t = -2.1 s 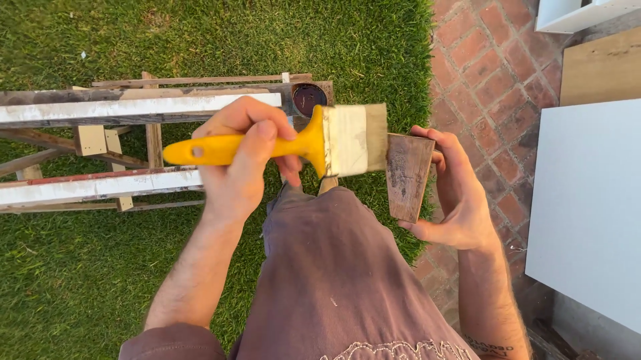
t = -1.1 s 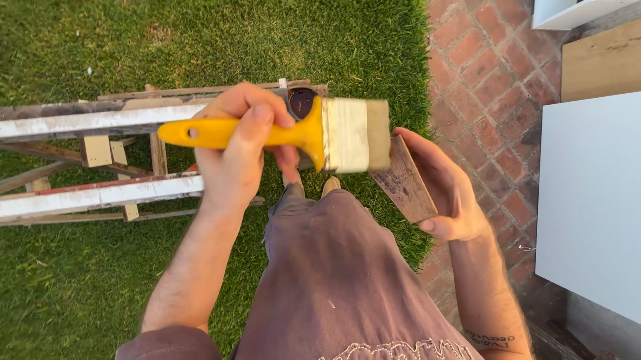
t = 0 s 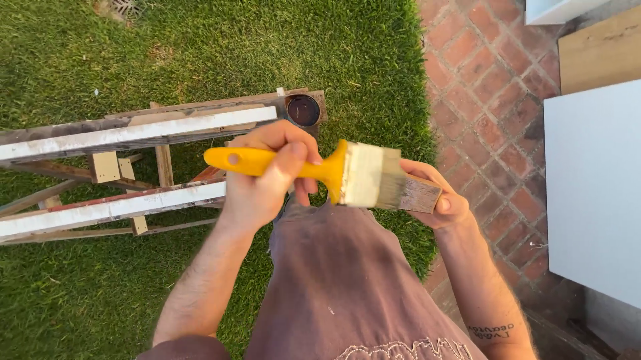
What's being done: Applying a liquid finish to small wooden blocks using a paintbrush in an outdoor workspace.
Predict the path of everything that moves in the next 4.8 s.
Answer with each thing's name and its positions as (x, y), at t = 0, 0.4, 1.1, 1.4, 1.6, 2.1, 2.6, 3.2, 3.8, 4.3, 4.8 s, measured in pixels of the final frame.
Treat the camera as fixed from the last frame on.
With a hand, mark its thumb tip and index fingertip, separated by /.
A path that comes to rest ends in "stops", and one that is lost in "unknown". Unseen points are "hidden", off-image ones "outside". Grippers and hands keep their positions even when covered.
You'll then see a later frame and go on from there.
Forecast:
yellow-handled paintbrush: (312, 170) (274, 164) (263, 204) (280, 195) (256, 181) (271, 180) (292, 184) (262, 170) (247, 184) (245, 166) (244, 186)
small tapered wooden block: (411, 193) (385, 156) (380, 148) (387, 146) (391, 150) (393, 141) (405, 151) (385, 158) (376, 161) (369, 156) (380, 150)
left hand: (295, 141)/(310, 160) (215, 161)/(264, 166) (221, 182)/(258, 194) (239, 175)/(273, 188) (211, 170)/(256, 174) (224, 170)/(261, 173) (265, 174)/(286, 176) (234, 158)/(260, 164) (222, 169)/(247, 172) (226, 159)/(245, 163) (227, 181)/(249, 177)
right hand: (440, 209)/(379, 163) (368, 202)/(398, 113) (361, 200)/(407, 104) (364, 206)/(408, 106) (368, 206)/(412, 105) (401, 184)/(402, 100) (418, 179)/(366, 119) (415, 186)/(358, 124) (391, 196)/(360, 128) (405, 182)/(355, 134) (430, 164)/(359, 142)

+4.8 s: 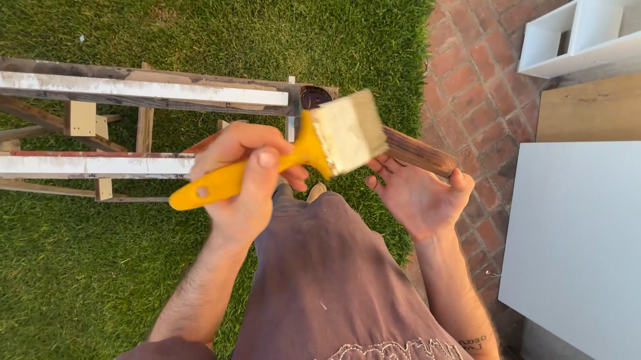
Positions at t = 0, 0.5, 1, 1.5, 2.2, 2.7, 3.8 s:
yellow-handled paintbrush: (290, 157) (339, 183) (335, 201) (292, 163) (289, 186) (297, 181) (318, 170)
small tapered wooden block: (413, 151) (423, 186) (422, 193) (394, 181) (389, 163) (396, 168) (412, 176)
left hand: (276, 148)/(295, 150) (326, 157)/(338, 176) (332, 169)/(342, 190) (281, 137)/(295, 156) (274, 165)/(290, 179) (290, 162)/(302, 179) (307, 151)/(317, 169)
right hand: (463, 172)/(390, 140) (437, 199)/(381, 160) (428, 211)/(374, 162) (432, 211)/(380, 146) (394, 195)/(398, 145) (413, 192)/(395, 148) (443, 203)/(386, 145)

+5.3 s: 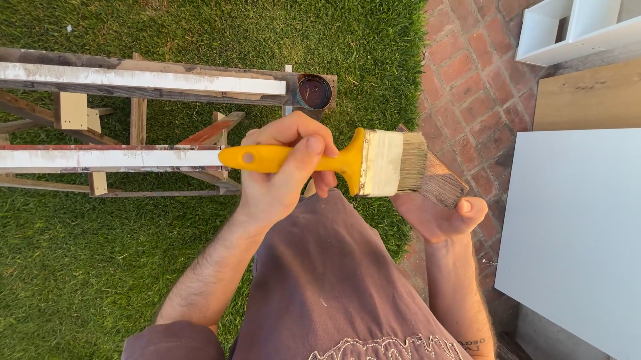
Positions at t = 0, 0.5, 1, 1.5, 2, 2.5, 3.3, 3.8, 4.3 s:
yellow-handled paintbrush: (332, 162) (309, 158) (327, 176) (340, 179) (337, 143) (353, 177) (322, 174) (339, 152) (310, 193)
small tapered wooden block: (434, 173) (431, 166) (430, 171) (439, 173) (444, 162) (447, 164) (415, 184) (420, 190) (425, 173)
left hand: (316, 137)/(329, 152) (294, 147)/(308, 147) (319, 159)/(322, 172) (330, 159)/(338, 172) (323, 173)/(324, 126) (351, 176)/(357, 174) (324, 153)/(330, 166) (339, 145)/(346, 133) (297, 191)/(315, 175)
right hand: (460, 204)/(401, 134) (455, 211)/(416, 142) (449, 219)/(415, 143) (450, 223)/(415, 137) (477, 208)/(430, 131) (464, 212)/(418, 140) (445, 232)/(398, 146) (423, 242)/(394, 155) (434, 234)/(409, 141)

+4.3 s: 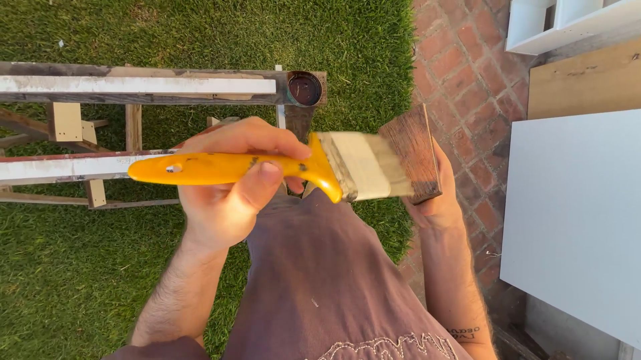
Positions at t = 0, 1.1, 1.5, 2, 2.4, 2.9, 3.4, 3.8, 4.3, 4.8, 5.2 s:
yellow-handled paintbrush: (295, 168) (337, 183) (352, 171) (275, 152) (349, 173) (339, 146) (322, 145) (318, 91) (327, 108) (334, 185) (287, 144)
small tapered wooden block: (414, 152) (421, 147) (400, 174) (406, 160) (416, 136) (412, 152) (411, 159) (390, 174) (391, 174) (410, 133) (436, 129)
left hand: (282, 164)/(301, 153) (331, 180)/(341, 174) (361, 155)/(363, 173) (259, 138)/(281, 134) (331, 177)/(342, 162) (329, 110)/(345, 130) (314, 122)/(328, 131) (320, 81)/(324, 90) (332, 102)/(330, 105) (333, 192)/(339, 175) (267, 133)/(286, 131)
right hand: (425, 210)/(398, 124) (440, 204)/(401, 129) (417, 226)/(378, 144) (412, 211)/(406, 123) (408, 197)/(422, 108) (430, 214)/(410, 120) (423, 214)/(406, 128) (398, 229)/(398, 137) (385, 218)/(401, 136) (397, 177)/(427, 107) (473, 155)/(426, 110)

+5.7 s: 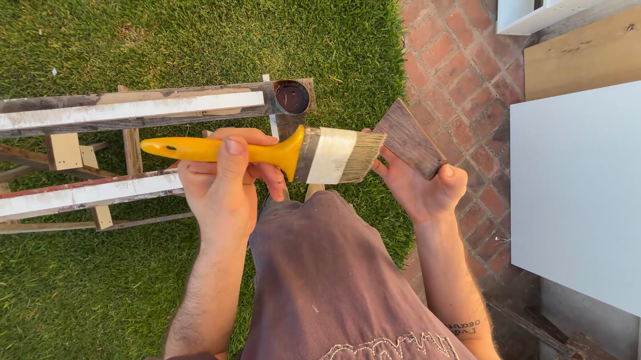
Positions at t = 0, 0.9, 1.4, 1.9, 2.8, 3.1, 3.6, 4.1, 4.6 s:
yellow-handled paintbrush: (270, 154) (242, 157) (261, 152) (255, 145) (277, 130) (319, 124) (305, 126) (270, 140) (301, 224)
small tapered wooden block: (409, 139) (381, 173) (394, 160) (386, 155) (405, 165) (405, 194) (403, 190) (393, 175) (381, 152)
left hand: (235, 138)/(268, 141) (228, 139)/(254, 145) (249, 133)/(270, 141) (240, 126)/(265, 136) (255, 89)/(287, 118) (314, 81)/(330, 120) (298, 91)/(314, 121) (255, 114)/(275, 125) (289, 226)/(309, 206)
right hand: (441, 167)/(401, 119) (366, 211)/(418, 112) (390, 201)/(422, 107) (382, 197)/(425, 109) (423, 208)/(416, 109) (412, 223)/(395, 135) (425, 223)/(408, 116) (415, 220)/(408, 121) (399, 198)/(412, 105)

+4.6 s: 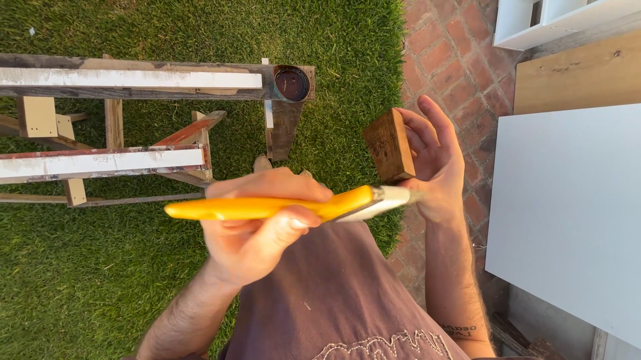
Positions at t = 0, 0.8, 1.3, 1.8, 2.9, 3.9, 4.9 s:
yellow-handled paintbrush: (311, 210) (264, 87) (281, 74) (282, 76) (241, 99) (312, 139) (351, 168)
small tapered wooden block: (389, 146) (389, 172) (405, 175) (402, 170) (361, 125) (408, 133) (372, 158)
left hand: (300, 211)/(318, 192) (259, 85)/(265, 77) (280, 72)/(284, 68) (281, 80)/(284, 72) (197, 84)/(218, 77) (302, 136)/(307, 124) (345, 160)/(361, 155)
right hand: (405, 193)/(423, 101) (411, 172)/(393, 162) (429, 180)/(409, 167) (426, 177)/(408, 162) (343, 175)/(378, 85) (385, 166)/(461, 95) (418, 241)/(399, 106)

